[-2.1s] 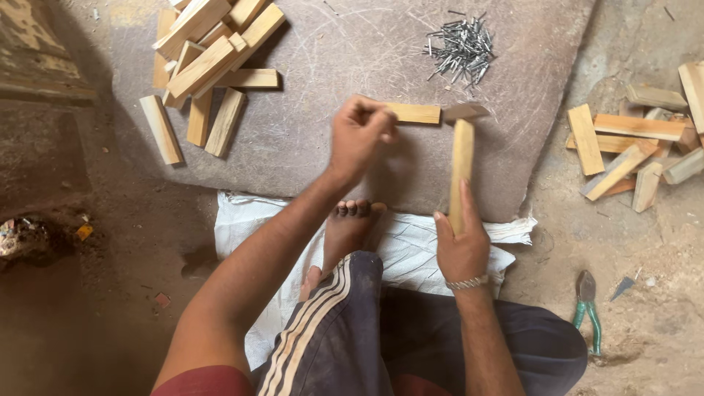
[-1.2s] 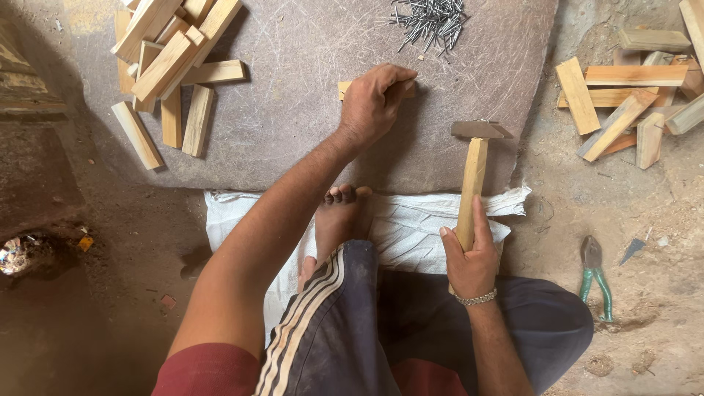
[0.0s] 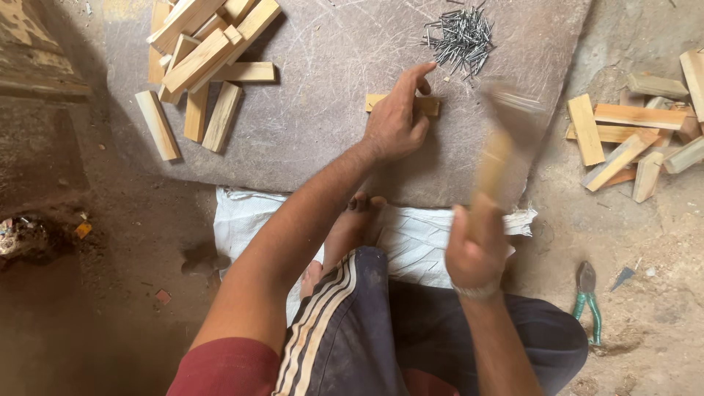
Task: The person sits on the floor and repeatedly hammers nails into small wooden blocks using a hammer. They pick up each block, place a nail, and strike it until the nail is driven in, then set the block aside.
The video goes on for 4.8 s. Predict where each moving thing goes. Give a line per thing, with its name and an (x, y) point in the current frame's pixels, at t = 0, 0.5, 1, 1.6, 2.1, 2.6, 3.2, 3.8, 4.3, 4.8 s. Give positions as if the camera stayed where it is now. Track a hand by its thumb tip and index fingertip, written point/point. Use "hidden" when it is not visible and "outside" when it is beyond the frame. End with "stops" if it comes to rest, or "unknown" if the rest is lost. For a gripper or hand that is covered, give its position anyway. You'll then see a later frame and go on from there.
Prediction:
wooden-handled hammer: (492, 176) (468, 218) (471, 215) (473, 205) (476, 202) (480, 209) (480, 208) (457, 182) (481, 218) (480, 218)
yellow wooden block: (403, 105) (393, 97) hidden hidden hidden (655, 104) stops
pale wooden block: (221, 117) (221, 117) (221, 117) (210, 105) (219, 107) (402, 126) (405, 117) (405, 117) (403, 110) (399, 110)
left hand: (416, 113)/(431, 63) (383, 115)/(387, 95) (520, 147)/(523, 113) (219, 112)/(200, 105) (212, 111)/(215, 113) (396, 130)/(404, 118) (427, 69)/(418, 62) (405, 139)/(411, 127) (439, 105)/(445, 95) (434, 102)/(437, 96)
right hand: (453, 204)/(484, 180) (444, 253)/(475, 219) (446, 248)/(477, 212) (447, 237)/(481, 202) (449, 240)/(483, 204) (452, 243)/(489, 210) (451, 243)/(487, 211) (434, 219)/(461, 183) (466, 251)/(490, 210) (490, 258)/(469, 239)

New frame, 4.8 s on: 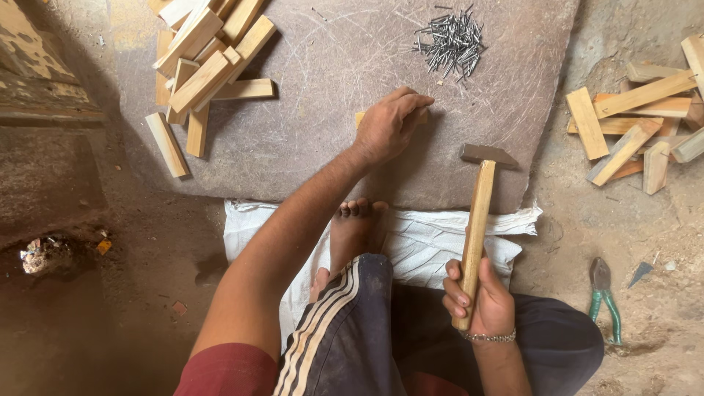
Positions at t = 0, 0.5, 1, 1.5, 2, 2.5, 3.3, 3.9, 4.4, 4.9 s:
wooden-handled hammer: (477, 220) (472, 193) (491, 161) (468, 185) (480, 205) (482, 201) (476, 174) (483, 203) (480, 203) (484, 181)
pale wooden block: (392, 119) (391, 116) (394, 116) (391, 116) (378, 134) (407, 110) (407, 110) (398, 112) stops
left hand: (425, 108)/(428, 102) (426, 112)/(432, 87) (427, 116)/(420, 62) (416, 118)/(426, 74) (369, 124)/(355, 102) (412, 68)/(410, 65) (415, 93)/(416, 84) (429, 108)/(433, 101) (427, 102)/(429, 100) (427, 115)/(424, 71)
right hand: (489, 260)/(467, 242) (462, 249)/(489, 215) (474, 227)/(510, 192) (456, 232)/(487, 205) (464, 247)/(487, 217) (465, 243)/(490, 215) (457, 223)/(489, 195) (464, 249)/(493, 221) (460, 245)/(490, 218) (466, 238)/(505, 205)

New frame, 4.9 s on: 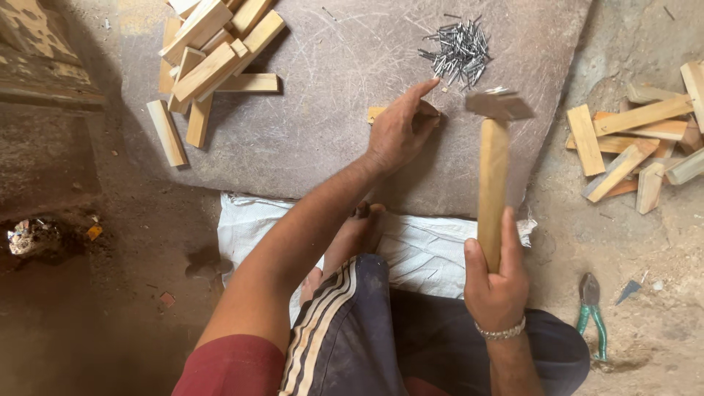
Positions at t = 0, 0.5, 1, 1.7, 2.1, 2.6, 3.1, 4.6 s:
wooden-handled hammer: (492, 187) (535, 183) (493, 202) (470, 213) (468, 204) (468, 208) (465, 208) (464, 201)
pale wooden block: (404, 114) (406, 113) (414, 121) hidden hidden (627, 66) stops
light wooden block: (245, 82) (245, 82) (245, 82) (245, 82) (252, 80) (391, 125) (410, 130) (406, 123)
left hand: (435, 121)/(436, 77) (433, 124)/(432, 65) (426, 132)/(442, 88) (437, 144)/(436, 109) (275, 81)/(276, 76) (364, 128)/(363, 114) (393, 131)/(388, 124) (423, 88)/(420, 88)
right hand: (471, 242)/(511, 212) (489, 234)/(542, 209) (469, 242)/(506, 216) (447, 250)/(461, 225) (444, 244)/(458, 219) (446, 244)/(457, 218) (443, 244)/(456, 218) (442, 238)/(466, 214)

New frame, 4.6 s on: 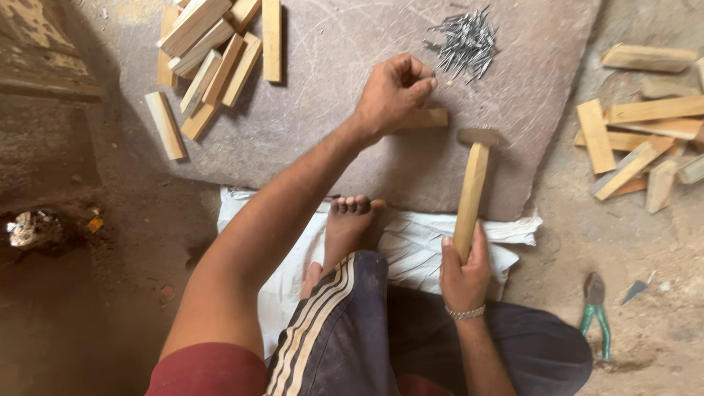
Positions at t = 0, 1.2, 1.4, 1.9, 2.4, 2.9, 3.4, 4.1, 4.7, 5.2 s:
wooden-handled hammer: (470, 199) (476, 203) (475, 202) (475, 186) (498, 210) (484, 208) (498, 204) (494, 209) (466, 187) (478, 206)
left hand: (431, 82)/(428, 83) (437, 112)/(440, 106) (440, 119)/(440, 111) (440, 123)/(437, 80) (431, 138)/(435, 82) (403, 91)/(385, 80) (424, 119)/(408, 106) (446, 81)/(440, 86) (438, 111)/(443, 102) (433, 107)/(438, 100)
right hand: (446, 237)/(471, 213) (451, 245)/(473, 216) (450, 244)/(474, 217) (453, 232)/(488, 204) (468, 241)/(504, 217) (466, 250)/(494, 226) (470, 245)/(496, 221) (466, 247)/(493, 221) (449, 230)/(482, 209) (456, 248)/(485, 223)

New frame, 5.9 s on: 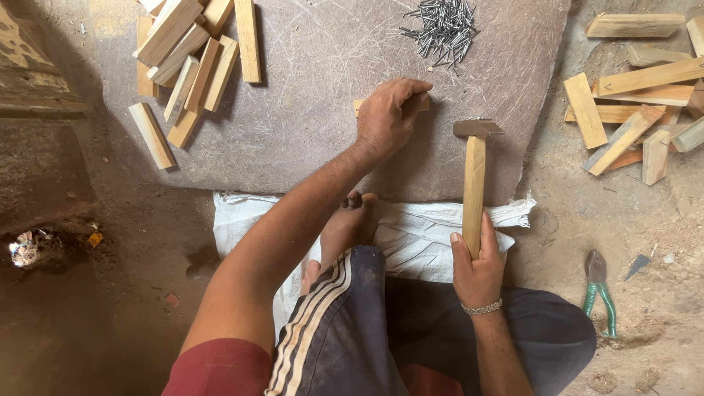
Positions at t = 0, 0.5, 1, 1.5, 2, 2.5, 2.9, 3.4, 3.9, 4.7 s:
wooden-handled hammer: (473, 192) (474, 175) (474, 151) (459, 162) (461, 204) (477, 190) (478, 195) (475, 190) (473, 193) (473, 182)
light wooden block: (392, 106) (390, 104) (390, 106) (382, 104) (446, 83) (512, 92) (575, 100) (671, 113) stops
light wooden block: (248, 41) (248, 41) (248, 41) (248, 41) (248, 41) (248, 41) (301, 50) (368, 95) (391, 103) (391, 103)
left hand: (423, 95)/(425, 89) (427, 99)/(431, 83) (426, 103)/(411, 48) (403, 115)/(404, 62) (443, 106)/(433, 101) (316, 84)/(294, 63) (296, 80)/(298, 72) (358, 111)/(349, 91) (398, 63)/(392, 58) (397, 45)/(396, 50)
right hand: (454, 235)/(481, 209) (456, 228)/(489, 201) (463, 207)/(500, 174) (444, 212)/(475, 182) (443, 239)/(463, 214) (455, 232)/(463, 208) (455, 232)/(464, 206) (453, 230)/(463, 205) (452, 231)/(462, 206) (452, 223)/(477, 197)

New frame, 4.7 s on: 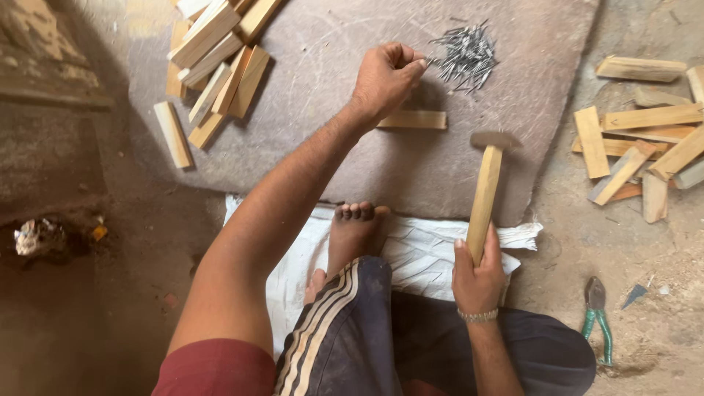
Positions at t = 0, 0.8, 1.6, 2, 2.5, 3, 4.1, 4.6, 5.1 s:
wooden-handled hammer: (483, 202) (476, 210) (474, 203) (475, 204) (456, 182) (473, 195) (496, 210) (493, 208) (490, 212)
light wooden block: (411, 119) (401, 119) (396, 117) (397, 118) (396, 121) (397, 126) (371, 143) (415, 135) (414, 136)
left hand: (417, 66)/(417, 70) (429, 124)/(431, 123) (426, 108)/(432, 103) (430, 112)/(435, 108) (428, 122)/(425, 72) (411, 137)/(421, 73) (361, 140)/(374, 128) (426, 133)/(422, 125) (448, 82)/(452, 73)
right hand: (460, 241)/(486, 218) (456, 251)/(478, 222) (454, 246)/(472, 219) (453, 245)/(473, 219) (442, 226)/(478, 197) (452, 232)/(488, 205) (470, 250)/(491, 224) (468, 247)/(488, 221) (465, 245)/(487, 222)

